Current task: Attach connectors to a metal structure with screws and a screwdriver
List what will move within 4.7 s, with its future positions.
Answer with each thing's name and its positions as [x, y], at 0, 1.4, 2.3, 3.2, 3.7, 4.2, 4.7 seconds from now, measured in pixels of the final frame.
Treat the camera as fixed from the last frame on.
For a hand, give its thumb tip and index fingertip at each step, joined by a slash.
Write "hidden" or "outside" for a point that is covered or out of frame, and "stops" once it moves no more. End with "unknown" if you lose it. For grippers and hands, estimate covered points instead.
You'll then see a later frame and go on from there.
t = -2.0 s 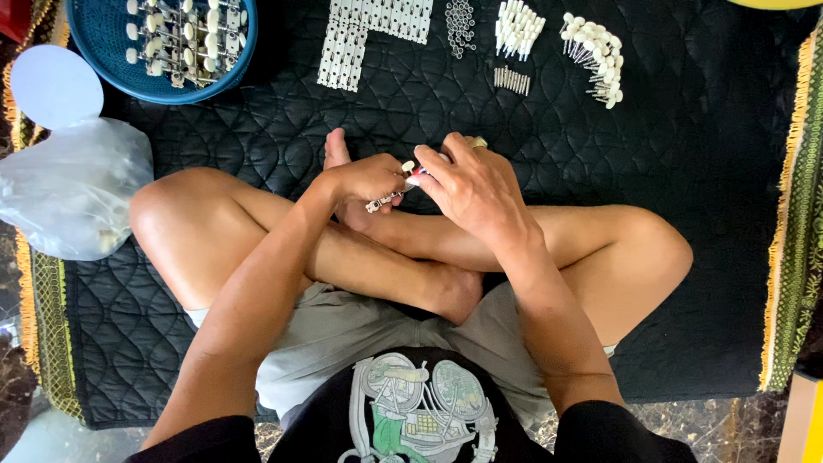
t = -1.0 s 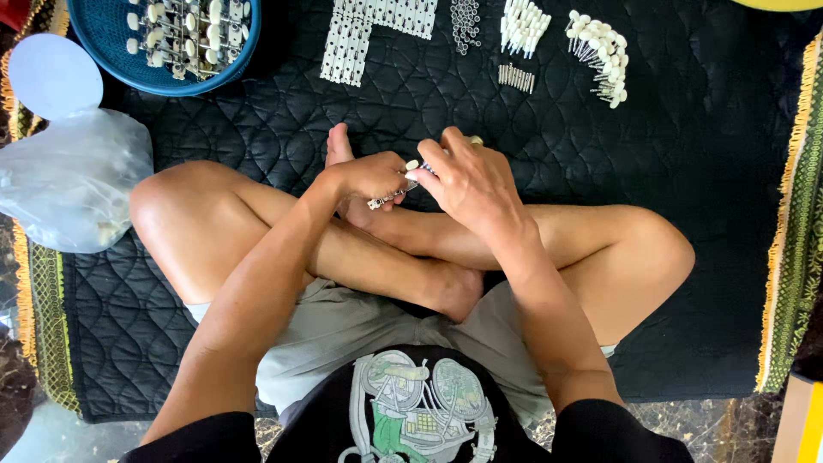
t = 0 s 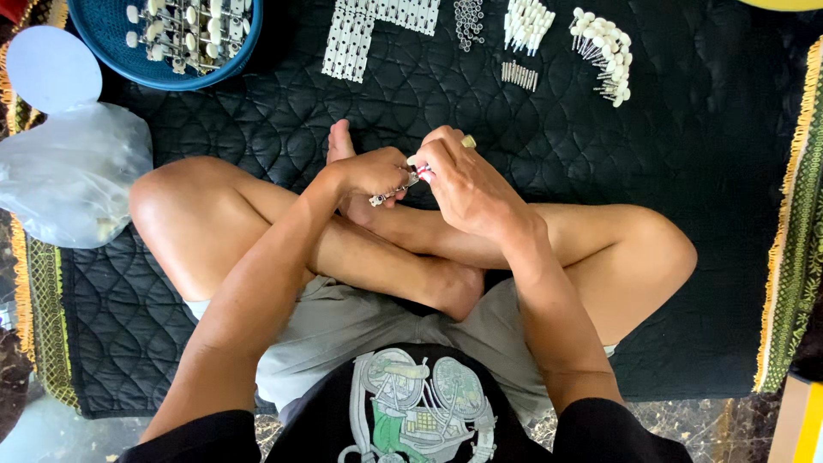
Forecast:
red, white and blue screwdriver: [432, 168] [431, 167] [418, 175] [421, 182] stops
right hand: [430, 172]/[425, 171] [430, 165]/[431, 156] [427, 173]/[422, 169] [430, 194]/[428, 171] [441, 187]/[442, 175] [436, 182]/[444, 169] [435, 192]/[431, 176]

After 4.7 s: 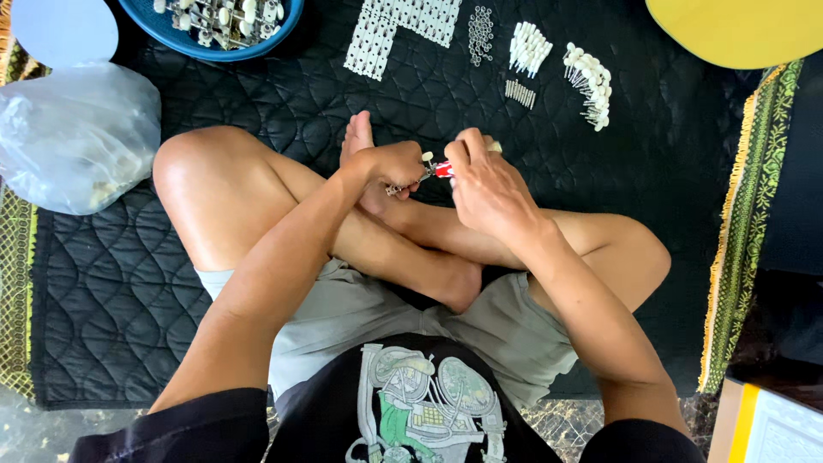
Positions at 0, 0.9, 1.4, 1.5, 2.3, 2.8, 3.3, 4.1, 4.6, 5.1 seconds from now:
red, white and blue screwdriver: [449, 168] [449, 171] [452, 167] [452, 166] [450, 168] [452, 169] [454, 166] [457, 155] [454, 150] [450, 160]
assembled guitar tuner strip with cream knobs: [410, 181] [411, 181] [409, 180] [410, 180] [412, 181] [411, 180] [412, 178] [419, 150] [420, 133] [423, 136]
left hand: [421, 173]/[411, 192] [418, 175]/[412, 191] [418, 173]/[412, 191] [416, 171]/[411, 190] [417, 173]/[410, 191] [416, 173]/[411, 190] [417, 169]/[416, 189] [426, 147]/[434, 140] [421, 139]/[433, 127] [423, 141]/[439, 134]
right hand: [456, 179]/[455, 164] [453, 171]/[460, 156] [464, 177]/[464, 157] [459, 172]/[471, 158] [453, 167]/[465, 160] [459, 177]/[461, 158] [463, 169]/[465, 156] [462, 169]/[472, 156] [459, 166]/[468, 158] [449, 174]/[455, 167]

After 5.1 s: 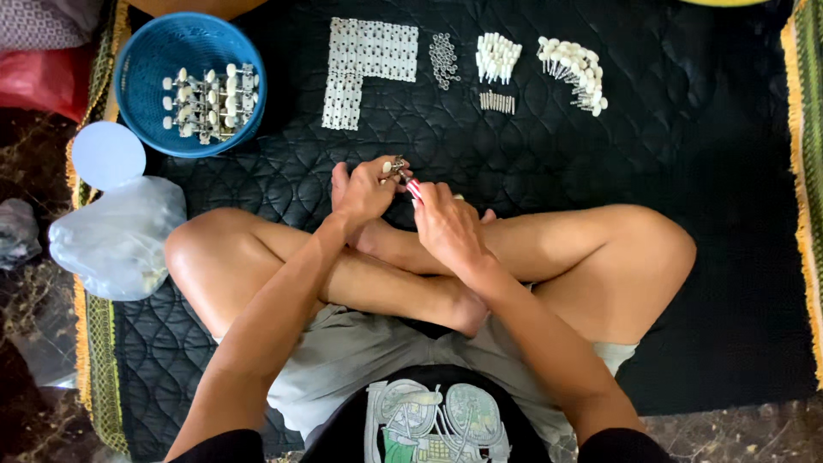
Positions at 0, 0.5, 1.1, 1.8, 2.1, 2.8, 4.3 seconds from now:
red, white and blue screwdriver: [417, 192] [410, 190] [432, 178] [438, 174] [450, 199] [445, 188] [436, 174]
assembled guitar tuner strip with cream knobs: [396, 172] [393, 172] [381, 173] [406, 187] [415, 185] [189, 56] [228, 77]
left hand: [397, 178]/[411, 167] [398, 173]/[406, 157] [375, 152]/[384, 149] [410, 200]/[414, 186] [414, 209]/[415, 174] [203, 70]/[197, 59] [240, 93]/[214, 65]
right hand: [418, 205]/[424, 197] [429, 188]/[421, 187] [435, 201]/[443, 182] [425, 182]/[423, 175] [437, 173]/[437, 169] [424, 178]/[421, 179] [422, 184]/[418, 183]

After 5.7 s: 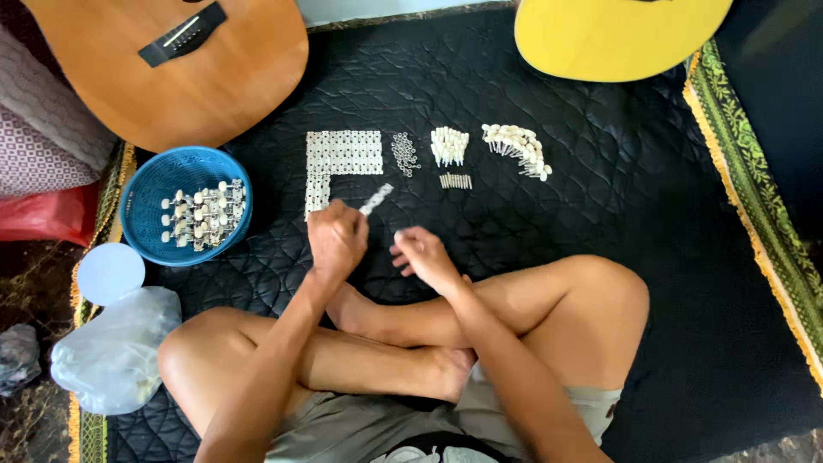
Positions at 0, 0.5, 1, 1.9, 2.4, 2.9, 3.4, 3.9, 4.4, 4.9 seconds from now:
metal tuner base plate: [373, 202] [404, 247] [378, 255] [374, 247] [379, 247] [377, 246] [386, 242] stops
tuning peg with cream knob: hidden hidden hidden hidden hidden [527, 162] [417, 232] [401, 239] stops
left hand: [362, 218]/[358, 224] [405, 243]/[387, 240] [380, 249]/[390, 248] [377, 243]/[387, 243] [382, 243]/[392, 239] [378, 242]/[385, 234] [388, 241]/[398, 240] [393, 242]/[402, 253] [381, 234]/[395, 257] [385, 237]/[395, 252]
right hand: [398, 237]/[396, 237] [404, 232]/[401, 235] [435, 232]/[429, 232] [535, 165]/[541, 159] [537, 167]/[536, 162] [533, 162]/[534, 158] [424, 234]/[418, 228] [402, 243]/[398, 239] [400, 244]/[393, 244] [402, 244]/[399, 250]

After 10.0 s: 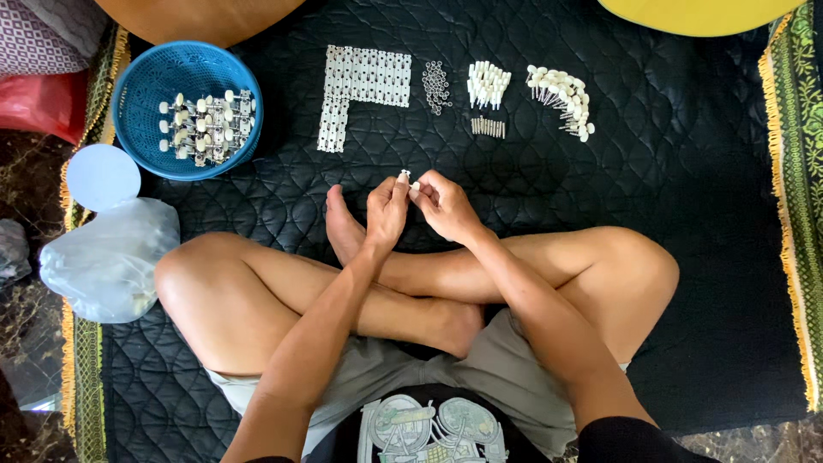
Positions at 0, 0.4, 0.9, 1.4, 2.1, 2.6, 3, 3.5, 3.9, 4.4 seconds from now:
metal tuner base plate: [403, 183] [405, 182] [406, 182] [409, 183] [400, 176] [401, 174] [400, 178] [409, 177] [418, 185] [422, 188]
tuning peg with cream knob: [413, 186] [415, 187] [416, 186] [419, 182] [410, 165] [409, 163] [408, 166] [418, 174] [426, 185] [430, 188]
small metal string post: hidden hidden hidden hidden [500, 127] [500, 130] [478, 146] [446, 171] [432, 191] hidden
left hand: [402, 176]/[408, 199] [399, 174]/[409, 198] [398, 179]/[411, 197] [408, 186]/[420, 193] [402, 176]/[411, 173] [400, 172]/[409, 172] [401, 179]/[407, 169] [410, 181]/[416, 173] [418, 188]/[421, 182] [422, 192]/[423, 183]
right hand: [414, 193]/[415, 191] [417, 188]/[417, 190] [420, 186]/[417, 189] [422, 182]/[425, 183] [512, 109]/[510, 101] [504, 134]/[501, 123] [511, 134]/[511, 131] [456, 173]/[446, 167] [430, 184]/[423, 177] [421, 185]/[418, 180]

